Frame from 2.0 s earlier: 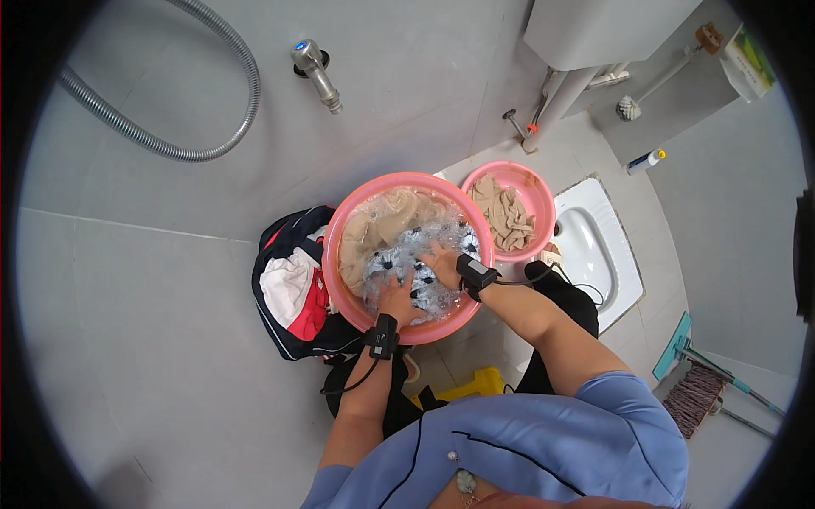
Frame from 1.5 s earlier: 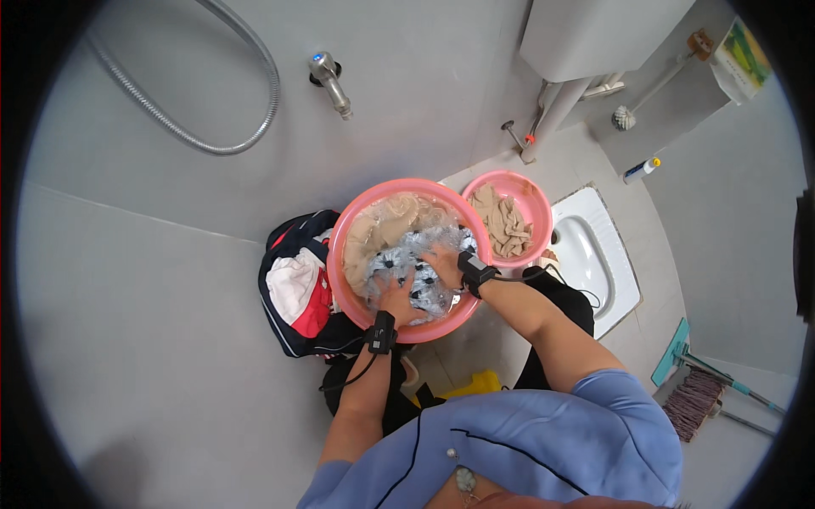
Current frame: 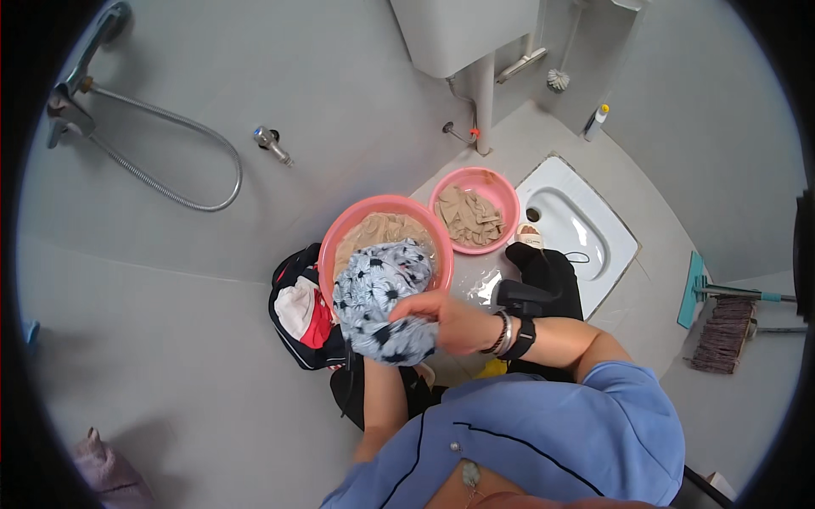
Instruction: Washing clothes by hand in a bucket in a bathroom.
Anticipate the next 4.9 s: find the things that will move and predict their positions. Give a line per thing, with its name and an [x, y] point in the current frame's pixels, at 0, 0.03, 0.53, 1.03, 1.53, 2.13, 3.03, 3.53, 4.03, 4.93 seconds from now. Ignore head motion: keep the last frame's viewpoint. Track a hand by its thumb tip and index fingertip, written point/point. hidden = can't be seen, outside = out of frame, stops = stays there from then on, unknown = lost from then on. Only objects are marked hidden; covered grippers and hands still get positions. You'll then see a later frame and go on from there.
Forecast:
light blue floral garment: [382, 299] [385, 298] [378, 260] [370, 283] [374, 278] [387, 286] [392, 287] [373, 294] [339, 282] [395, 275]
left hand: [348, 285]/[365, 265] [347, 283]/[363, 264] [327, 270]/[344, 252] [329, 290]/[353, 269] [368, 297]/[361, 278] [414, 319]/[399, 299] [396, 293]/[380, 273] [343, 301]/[362, 292] [344, 310]/[369, 291] [373, 267]/[392, 262]
right hand: [418, 341]/[385, 325] [427, 332]/[397, 312] [420, 213]/[410, 215] [390, 240]/[370, 254] [387, 243]/[377, 231] [394, 268]/[389, 255] [392, 264]/[393, 246] [384, 234]/[367, 224] [399, 210]/[389, 209] [403, 234]/[394, 229]

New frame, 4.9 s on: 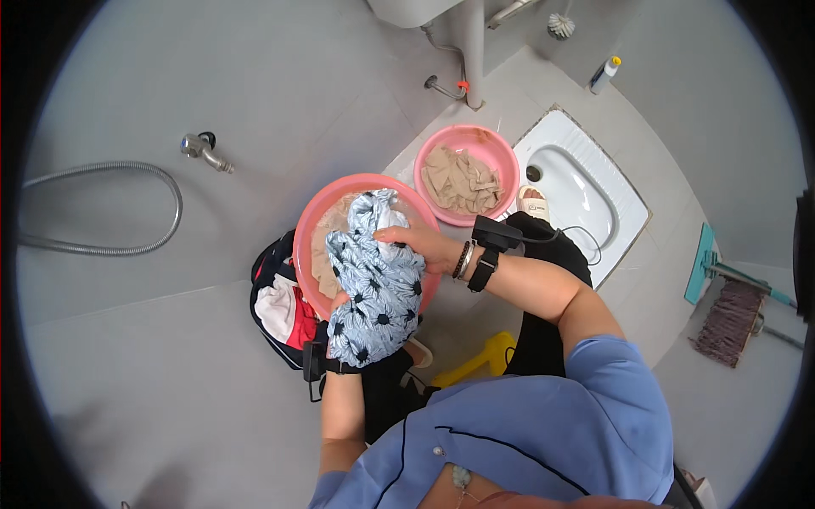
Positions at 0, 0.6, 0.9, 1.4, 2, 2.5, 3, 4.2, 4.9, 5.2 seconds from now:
light blue floral garment: [374, 282] [429, 262] [420, 241] [406, 233] [413, 228] [401, 225] [365, 207] [441, 158] [467, 186] [467, 186]
left hand: [347, 277]/[370, 262] [397, 286]/[368, 246] [365, 269]/[379, 247] [348, 284]/[339, 238] [398, 275]/[335, 253] [381, 268]/[339, 236] [378, 308]/[296, 252] [370, 277]/[334, 245] [300, 296]/[276, 281] [275, 355]/[249, 331]
right hand: [378, 236]/[368, 226] [382, 238]/[375, 225] [366, 214]/[357, 191] [346, 240]/[341, 215] [369, 235]/[354, 208] [337, 245]/[338, 211] [293, 217]/[293, 186] [415, 127]/[419, 105] [455, 145]/[466, 108] [476, 194]/[482, 154]

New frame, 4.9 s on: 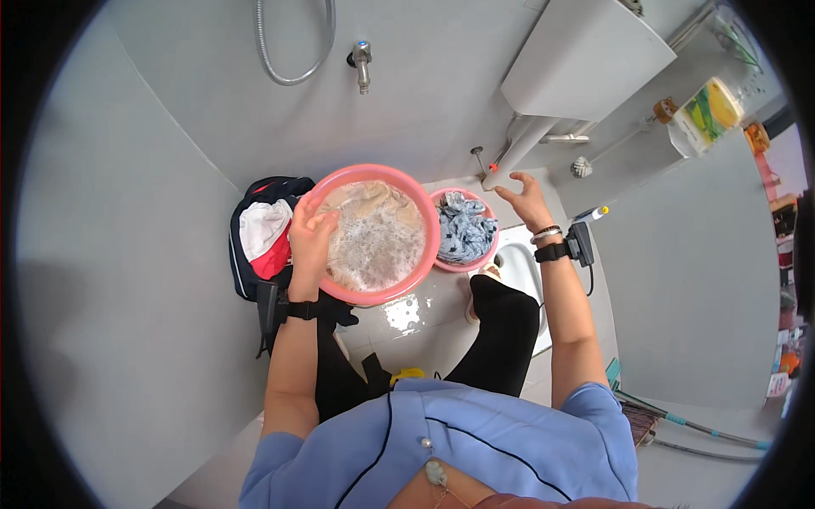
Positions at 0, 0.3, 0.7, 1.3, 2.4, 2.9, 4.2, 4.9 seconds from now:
beige ribbed trousers: [371, 216] [371, 216] [371, 216] [371, 216] [385, 227] [373, 171] [372, 224] [360, 198]
left hand: [334, 212]/[314, 191] [304, 231]/[282, 203] [286, 278]/[266, 240] [305, 241]/[287, 215] [310, 204]/[299, 193] [319, 201]/[305, 189] [312, 199]/[302, 190] [309, 199]/[299, 189]
right hand: [497, 190]/[512, 175] [514, 213]/[521, 198] [477, 255]/[482, 229] [407, 271]/[412, 252] [403, 211]/[398, 203] [449, 105]/[440, 79] [394, 202]/[392, 196] [404, 165]/[396, 150]

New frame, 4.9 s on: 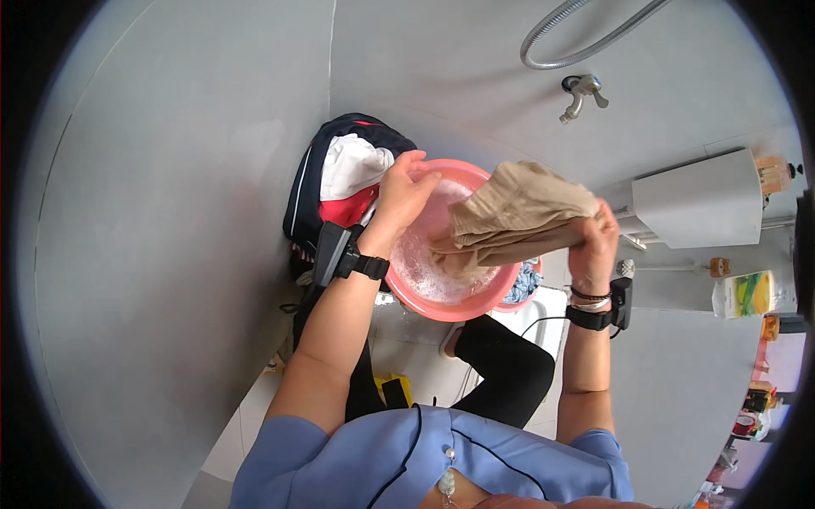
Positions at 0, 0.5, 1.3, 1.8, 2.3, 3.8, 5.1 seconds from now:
beige ribbed trousers: [512, 219] [462, 250] [525, 241] [479, 236] [461, 232] [431, 248] [629, 180]
left hand: [436, 176]/[423, 156] [434, 181]/[421, 161] [484, 222]/[472, 219] [454, 203]/[457, 205] [437, 191]/[451, 192] [397, 259]/[403, 251] unknown
right hand: [578, 222]/[577, 202] [471, 265]/[486, 228] [556, 254]/[545, 235] [499, 250]/[492, 240] [460, 257]/[462, 244] [449, 256]/[446, 249] unknown

